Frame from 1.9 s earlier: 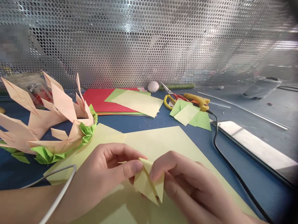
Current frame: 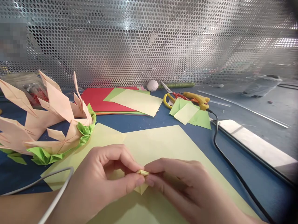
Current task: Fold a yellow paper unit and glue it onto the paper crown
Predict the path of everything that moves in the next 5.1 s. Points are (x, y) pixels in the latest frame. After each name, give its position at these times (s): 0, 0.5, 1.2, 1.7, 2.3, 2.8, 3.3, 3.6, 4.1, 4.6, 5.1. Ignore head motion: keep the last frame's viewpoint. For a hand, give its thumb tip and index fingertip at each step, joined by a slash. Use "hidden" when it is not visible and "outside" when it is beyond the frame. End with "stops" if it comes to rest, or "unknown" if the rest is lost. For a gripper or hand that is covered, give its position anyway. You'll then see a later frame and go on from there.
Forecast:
small folded yellow paper unit: (142, 180) (143, 182) (141, 168) (143, 165) (141, 169) (142, 179) (146, 181) (148, 181) (150, 185) (150, 185) (150, 183)
left hand: (148, 175)/(143, 179) (150, 176)/(143, 176) (150, 174)/(142, 167) (150, 168)/(142, 165) (149, 186)/(133, 175) (145, 183)/(137, 183) (151, 183)/(143, 189) (149, 184)/(146, 189) (151, 194)/(144, 189) (153, 186)/(149, 186) (149, 177)/(145, 182)
right hand: (142, 173)/(135, 181) (151, 175)/(138, 185) (142, 168)/(138, 176) (145, 164)/(140, 153) (141, 171)/(137, 168) (140, 172)/(144, 182) (137, 175)/(146, 185) (139, 175)/(147, 185) (144, 170)/(149, 184) (145, 166)/(147, 182) (146, 167)/(145, 173)

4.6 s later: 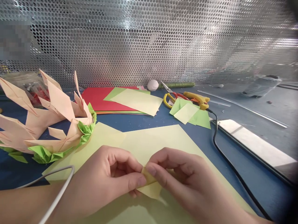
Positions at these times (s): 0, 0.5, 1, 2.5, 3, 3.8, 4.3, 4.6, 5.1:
small folded yellow paper unit: (150, 184) (150, 181) (141, 163) (140, 171) (140, 177) (140, 176) (143, 172) (142, 172) (142, 182)
left hand: (153, 184)/(149, 184) (149, 176)/(146, 180) (143, 163)/(140, 162) (137, 161)/(135, 164) (140, 177)/(132, 170) (147, 169)/(131, 173) (145, 183)/(138, 180) (146, 173)/(137, 181) (145, 180)/(133, 178)
right hand: (145, 165)/(147, 180) (146, 166)/(145, 171) (150, 158)/(136, 161) (148, 175)/(130, 169) (144, 179)/(135, 178) (142, 177)/(140, 187) (143, 174)/(145, 189) (142, 172)/(144, 185) (146, 176)/(145, 190)

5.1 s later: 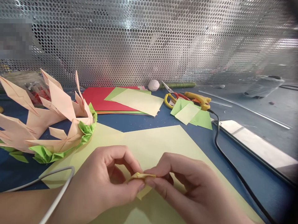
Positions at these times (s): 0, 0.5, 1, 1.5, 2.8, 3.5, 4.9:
small folded yellow paper unit: (143, 183) (140, 164) (142, 160) (140, 161) (141, 167) (138, 173) (140, 159)
left hand: (146, 182)/(134, 179) (144, 162)/(133, 163) (142, 163)/(137, 163) (144, 164)/(139, 155) (148, 172)/(147, 155) (149, 186)/(152, 159) (144, 167)/(147, 167)
right hand: (147, 177)/(146, 191) (142, 176)/(142, 176) (152, 164)/(147, 151) (152, 165)/(139, 153) (145, 166)/(152, 173) (149, 170)/(151, 170) (151, 158)/(145, 149)

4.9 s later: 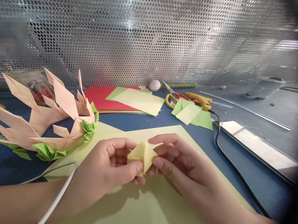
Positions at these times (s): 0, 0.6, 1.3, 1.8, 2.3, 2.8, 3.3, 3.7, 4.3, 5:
small folded yellow paper unit: (142, 157) (139, 161) (138, 164) (137, 171) (135, 168) (135, 167) (139, 168) (138, 168) (137, 172) (136, 174)
left hand: (146, 165)/(149, 165) (143, 172)/(145, 153) (145, 165)/(139, 151) (144, 182)/(147, 173) (149, 169)/(148, 179) (148, 172)/(147, 177) (143, 189)/(151, 167) (152, 170)/(148, 168) (152, 165)/(152, 171) (147, 160)/(139, 179)
right hand: (153, 157)/(148, 147) (151, 166)/(141, 159) (142, 169)/(148, 182) (138, 203)/(150, 167) (152, 155)/(146, 160) (139, 182)/(143, 157) (145, 172)/(144, 155) (147, 167)/(146, 157) (148, 169)/(148, 158) (140, 168)/(138, 163)

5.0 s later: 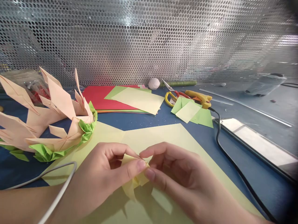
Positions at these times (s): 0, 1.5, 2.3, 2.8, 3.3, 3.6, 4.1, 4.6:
small folded yellow paper unit: (135, 174) (142, 170) (139, 161) (138, 161) (137, 162) (138, 168) (139, 173) (136, 170)
left hand: (146, 159)/(138, 179) (151, 165)/(146, 176) (143, 149)/(134, 145) (146, 159)/(148, 156) (150, 167)/(149, 154) (147, 162)/(146, 146) (140, 158)/(146, 144) (139, 161)/(151, 150)
right hand: (139, 168)/(137, 163) (140, 171)/(154, 175) (152, 165)/(143, 159) (149, 164)/(148, 166) (151, 157)/(149, 168) (150, 156)/(148, 169) (151, 159)/(149, 168) (142, 170)/(143, 151)

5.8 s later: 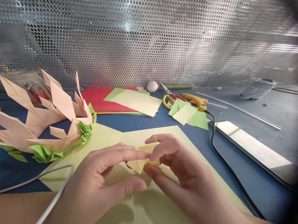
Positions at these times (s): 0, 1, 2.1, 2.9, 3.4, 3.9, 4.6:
small folded yellow paper unit: (141, 160) (142, 165) (149, 166) (140, 159) (140, 156) (141, 155) (143, 161)
left hand: (145, 174)/(152, 160) (144, 170)/(151, 149) (143, 163)/(145, 152) (136, 150)/(134, 160) (137, 155)/(148, 157) (145, 167)/(149, 156) (143, 168)/(153, 166)
right hand: (149, 164)/(153, 165) (144, 170)/(136, 176) (145, 165)/(140, 160) (150, 167)/(146, 152) (148, 163)/(140, 167) (151, 161)/(146, 168) (152, 167)/(150, 173)

